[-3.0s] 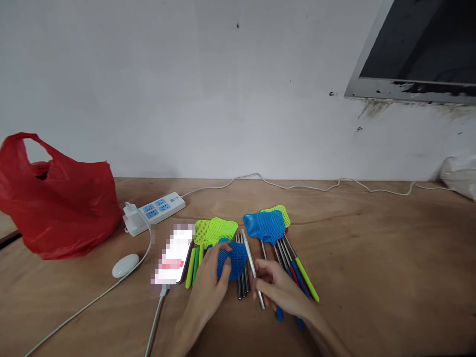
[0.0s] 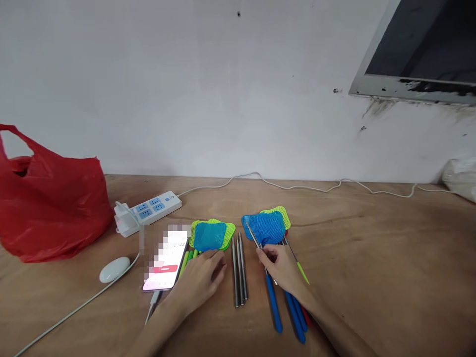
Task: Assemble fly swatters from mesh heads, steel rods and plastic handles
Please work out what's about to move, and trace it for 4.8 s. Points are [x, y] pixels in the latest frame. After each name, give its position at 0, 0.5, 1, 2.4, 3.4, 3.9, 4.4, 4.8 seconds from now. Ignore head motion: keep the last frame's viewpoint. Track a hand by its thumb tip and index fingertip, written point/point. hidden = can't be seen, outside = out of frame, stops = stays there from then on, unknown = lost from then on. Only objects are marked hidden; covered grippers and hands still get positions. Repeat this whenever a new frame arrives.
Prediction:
steel rod: [260, 251] [248, 274] stops
blue mesh swatter head: [255, 227] [255, 227] [255, 227] [263, 207] [279, 214] [285, 222] [299, 211] [286, 225]
steel rod: [264, 262] [264, 262] [264, 262] [271, 253] [249, 252] [248, 254] [255, 251] [246, 256]
blue plastic handle: [274, 304] [274, 304] [274, 304] [278, 293] [223, 289] [215, 295] [205, 303] [214, 288]
left hand: [222, 265]/[222, 272] [232, 255]/[231, 262] [245, 270]/[246, 246] [248, 269]/[251, 251] [245, 263]/[232, 278] [247, 262]/[233, 277] [245, 264]/[231, 282] [245, 262]/[236, 282]
right hand: [256, 248]/[266, 267] [256, 254]/[263, 268] [261, 249]/[267, 263] [267, 237]/[271, 248] [262, 234]/[262, 238] [264, 236]/[269, 243] [276, 225]/[278, 231] [257, 243]/[261, 248]

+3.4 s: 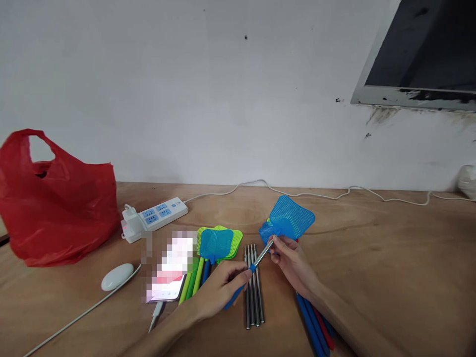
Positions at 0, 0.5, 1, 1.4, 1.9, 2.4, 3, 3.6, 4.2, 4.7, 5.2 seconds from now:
blue mesh swatter head: [290, 218] [297, 226] [311, 214] [297, 230] [295, 227] [300, 225] [300, 209] [280, 210] [265, 217] [251, 222] [238, 237]
steel rod: [261, 256] [260, 258] [267, 255] [258, 261] [260, 256] [262, 257] [286, 267] [291, 276] [291, 281] [290, 284] [282, 292]
blue plastic handle: [237, 292] [228, 298] [217, 306] [226, 290] [235, 273] [242, 273] [237, 277] [211, 298] [212, 295] stops
left hand: [256, 270]/[242, 288] [258, 269]/[243, 287] [256, 270]/[241, 293] [256, 269]/[246, 292] [252, 272]/[239, 288] [255, 271]/[240, 292] [250, 269]/[241, 275] [222, 264]/[223, 263] [234, 279]/[234, 281] [236, 258]/[231, 271] [234, 245]/[228, 270]
right hand: [273, 239]/[272, 244] [275, 240]/[280, 249] [288, 228]/[289, 236] [268, 248]/[272, 255] [276, 239]/[274, 245] [269, 244]/[264, 253] [289, 229]/[286, 242] [281, 233]/[278, 248] [275, 237]/[271, 252] [266, 245]/[272, 264] [255, 260]/[269, 281]

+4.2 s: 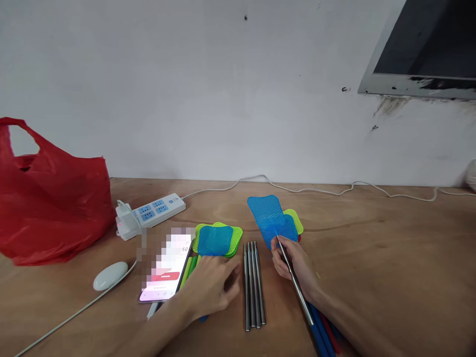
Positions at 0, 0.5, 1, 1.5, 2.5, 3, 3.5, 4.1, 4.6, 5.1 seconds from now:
blue mesh swatter head: [266, 213] [251, 218] [237, 234] [236, 232] [227, 240] [228, 242] [225, 240] stops
steel rod: [295, 281] [293, 285] [285, 293] [291, 300] [295, 283] [294, 282] [297, 278] [264, 249] [259, 255] [263, 256]
left hand: [234, 278]/[234, 280] [236, 256]/[230, 270] [234, 242]/[227, 269] [231, 238]/[226, 263] [225, 234]/[213, 255] [225, 246]/[225, 245] [235, 260]/[237, 248] [244, 259]/[246, 267] [249, 264]/[240, 286] [251, 265]/[238, 288]
right hand: [277, 234]/[273, 250] [268, 242]/[274, 263] [256, 258]/[270, 281] [257, 255]/[269, 279] [278, 236]/[268, 248] [281, 234]/[271, 249] [289, 229]/[278, 244] [284, 233]/[276, 242] [277, 239]/[277, 242] [293, 228]/[293, 236]

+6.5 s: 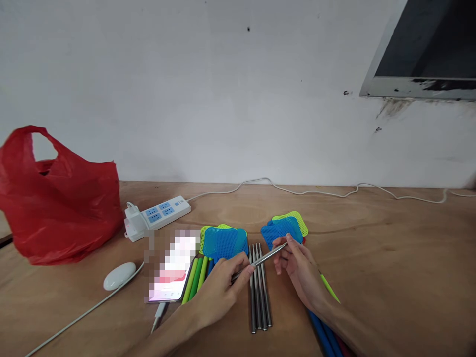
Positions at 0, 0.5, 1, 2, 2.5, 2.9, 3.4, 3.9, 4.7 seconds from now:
steel rod: [260, 260] [304, 292] [267, 284] stops
blue mesh swatter head: [279, 234] [279, 234] [279, 234] [279, 234] [280, 227] [278, 211] [282, 203] [306, 210] [301, 224]
steel rod: [298, 282] [298, 282] [298, 282] [298, 282] [298, 277] [293, 252] [288, 255] [275, 251] [262, 262]
blue plastic handle: [321, 335] [321, 335] [321, 335] [321, 335] [311, 313] [310, 298] [295, 302] [255, 281] hidden
left hand: [254, 266]/[246, 282] [250, 273]/[246, 286] [248, 279]/[244, 291] [246, 278]/[244, 288] [246, 278]/[244, 288] [247, 276]/[244, 288] [246, 275]/[244, 286] [260, 271]/[248, 296] [261, 272]/[259, 289]
right hand: [287, 236]/[277, 246] [284, 229]/[284, 237] [276, 246]/[273, 249] [288, 252]/[297, 260] [289, 248]/[294, 258] [286, 230]/[281, 240] [284, 231]/[281, 242] [287, 233]/[285, 237] [276, 251]/[271, 253]

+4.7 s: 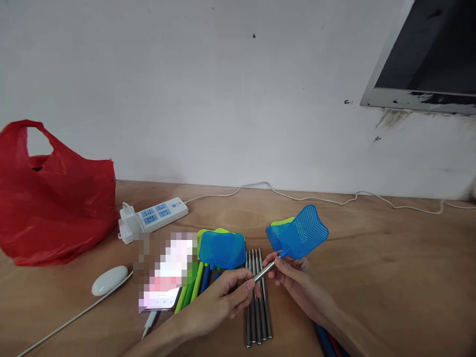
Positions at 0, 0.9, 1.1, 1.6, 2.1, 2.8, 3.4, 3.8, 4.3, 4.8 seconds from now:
blue mesh swatter head: [303, 232] [318, 221] [317, 225] [307, 237] [313, 225] [304, 235] [314, 236] [330, 229] [325, 229] [320, 227]
steel rod: [263, 273] [269, 264] [267, 265] [263, 271] [269, 266] [265, 267] [267, 273] [275, 267] [281, 267] [280, 272]
blue plastic handle: hidden [223, 314] [223, 312] [227, 309] [228, 308] [241, 295] [252, 285] [231, 297] [209, 309] [205, 322]
left hand: [259, 282]/[257, 300] [256, 278]/[244, 299] [256, 277]/[244, 299] [257, 277]/[245, 299] [258, 277]/[248, 300] [259, 280]/[242, 304] [262, 280]/[245, 309] [257, 276]/[245, 304] [220, 266]/[222, 260] [215, 273]/[215, 260]
right hand: [276, 259]/[270, 261] [298, 234]/[295, 239] [288, 242]/[286, 246] [273, 259]/[272, 262] [292, 240]/[286, 245] [288, 245]/[281, 253] [282, 257]/[275, 265] [305, 236]/[300, 248] [299, 237]/[297, 250] [295, 237]/[294, 252]

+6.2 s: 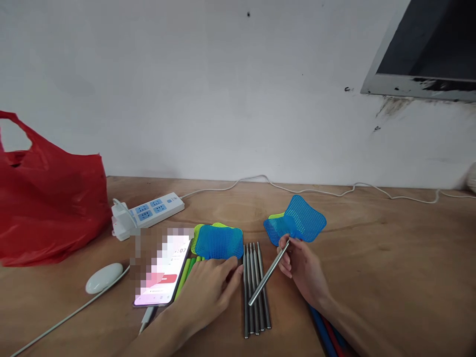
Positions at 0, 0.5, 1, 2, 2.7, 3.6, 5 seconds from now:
blue mesh swatter head: [304, 219] [265, 215] [241, 234] [237, 235] [233, 234] [223, 226] [223, 241]
steel rod: [269, 274] [298, 291] [293, 300] [293, 309] [291, 308] [296, 298] [300, 285]
left hand: [238, 267]/[230, 285] [235, 254]/[224, 273] [230, 241]/[224, 268] [231, 240]/[224, 264] [223, 239]/[215, 269] [212, 228]/[206, 247] [238, 264]/[240, 248]
right hand: [289, 234]/[283, 247] [279, 242]/[284, 260] [263, 258]/[274, 279] [257, 264]/[267, 286] [256, 264]/[267, 289] [276, 240]/[282, 260] [288, 232]/[281, 245]

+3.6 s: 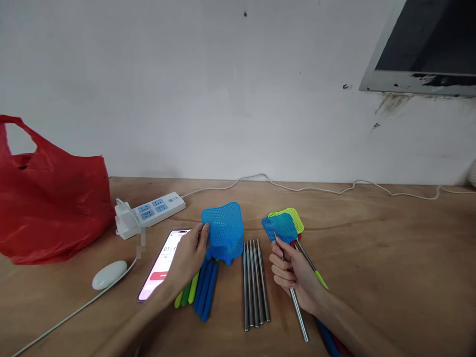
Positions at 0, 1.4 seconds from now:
blue mesh swatter head: [222, 224] [223, 238]
steel rod: [293, 293] [298, 280]
left hand: [212, 226]/[207, 244] [237, 260]/[240, 246]
right hand: [274, 237]/[281, 256] [286, 229]/[280, 242]

